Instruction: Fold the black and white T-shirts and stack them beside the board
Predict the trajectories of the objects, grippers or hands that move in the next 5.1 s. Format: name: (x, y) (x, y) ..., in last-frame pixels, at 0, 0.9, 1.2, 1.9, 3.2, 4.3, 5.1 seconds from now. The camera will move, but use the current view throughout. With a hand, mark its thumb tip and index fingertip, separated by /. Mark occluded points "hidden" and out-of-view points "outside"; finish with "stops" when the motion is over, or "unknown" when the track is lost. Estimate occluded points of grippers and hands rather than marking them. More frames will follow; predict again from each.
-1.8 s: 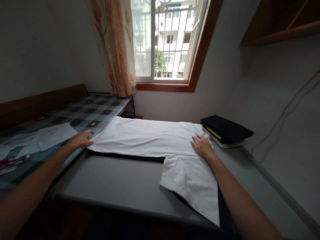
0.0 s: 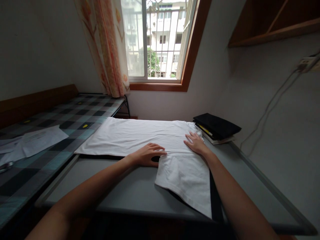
white T-shirt: (150, 140) (148, 140) (148, 139) (144, 137) stops
left hand: (160, 166)/(168, 155) (172, 146)/(172, 142) (181, 147)/(180, 147) (165, 141)/(168, 134) (159, 136)/(161, 135) (161, 138)/(162, 134) (161, 139)/(163, 133)
right hand: (184, 141)/(185, 135) (192, 133)/(191, 133) (191, 134)/(190, 134) (190, 147)/(185, 141) (191, 139)/(194, 142) (190, 138)/(193, 141) (184, 138)/(183, 136)

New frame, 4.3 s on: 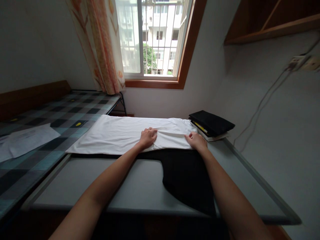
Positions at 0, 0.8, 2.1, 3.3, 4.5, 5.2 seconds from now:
left hand: (156, 135)/(158, 132) (157, 136)/(159, 131) (157, 135)/(158, 134) (159, 136)/(156, 128) (170, 146)/(170, 140) unknown
right hand: (186, 135)/(188, 138) (180, 136)/(179, 133) (175, 128)/(177, 129) (187, 135)/(187, 135) (174, 143)/(178, 145) (178, 143)/(182, 148)

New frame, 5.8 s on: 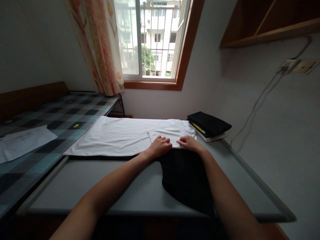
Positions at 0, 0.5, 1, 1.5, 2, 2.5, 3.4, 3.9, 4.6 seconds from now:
left hand: (170, 148)/(170, 148) (170, 149)/(168, 147) (166, 146)/(167, 147) (147, 148)/(153, 147) (101, 150)/(110, 146) (93, 154)/(108, 143) (81, 159)/(94, 155) (60, 154)/(70, 154) (61, 156)/(64, 154)
right hand: (176, 142)/(181, 147) (177, 148)/(179, 147) (176, 148)/(176, 146) (176, 146)/(177, 147) (182, 148)/(177, 145) (183, 146)/(180, 146) (191, 154)/(186, 152) (198, 153)/(194, 152) (199, 153)/(196, 152)

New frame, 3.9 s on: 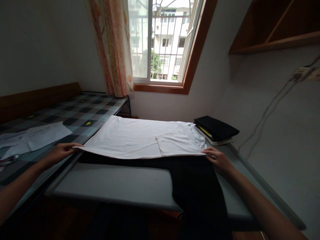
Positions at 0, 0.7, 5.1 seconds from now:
left hand: (79, 147)/(86, 148) (79, 149)/(81, 148) (87, 139)/(85, 137)
right hand: (204, 155)/(200, 154) (206, 156)/(202, 155) (208, 149)/(212, 152)

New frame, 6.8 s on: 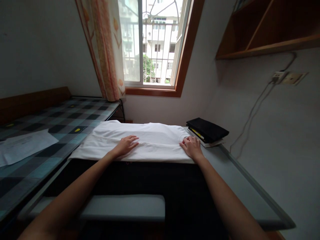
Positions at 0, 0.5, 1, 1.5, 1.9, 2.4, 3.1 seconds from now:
left hand: (137, 143)/(138, 140) (133, 142)/(132, 142) (132, 140)/(131, 142) (132, 142)/(132, 142) (131, 142)/(132, 142) (131, 142)/(132, 141) (110, 140)/(112, 139)
right hand: (180, 143)/(183, 143) (182, 142)/(184, 142) (178, 144)/(179, 145) (189, 142)/(189, 140) (186, 145)/(187, 141) (188, 144)/(186, 143) (190, 142)/(188, 143)

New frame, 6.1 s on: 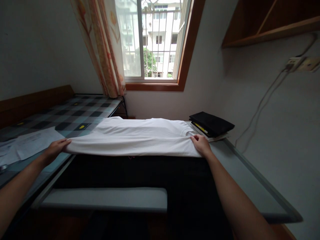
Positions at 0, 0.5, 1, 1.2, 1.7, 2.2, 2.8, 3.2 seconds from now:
right hand: (191, 137)/(191, 138) (191, 134)/(191, 135) (191, 135)/(190, 136) (190, 136)/(190, 137) (191, 136)/(191, 136) (191, 137)/(192, 137) (183, 137)/(184, 134) (169, 147)/(169, 139)

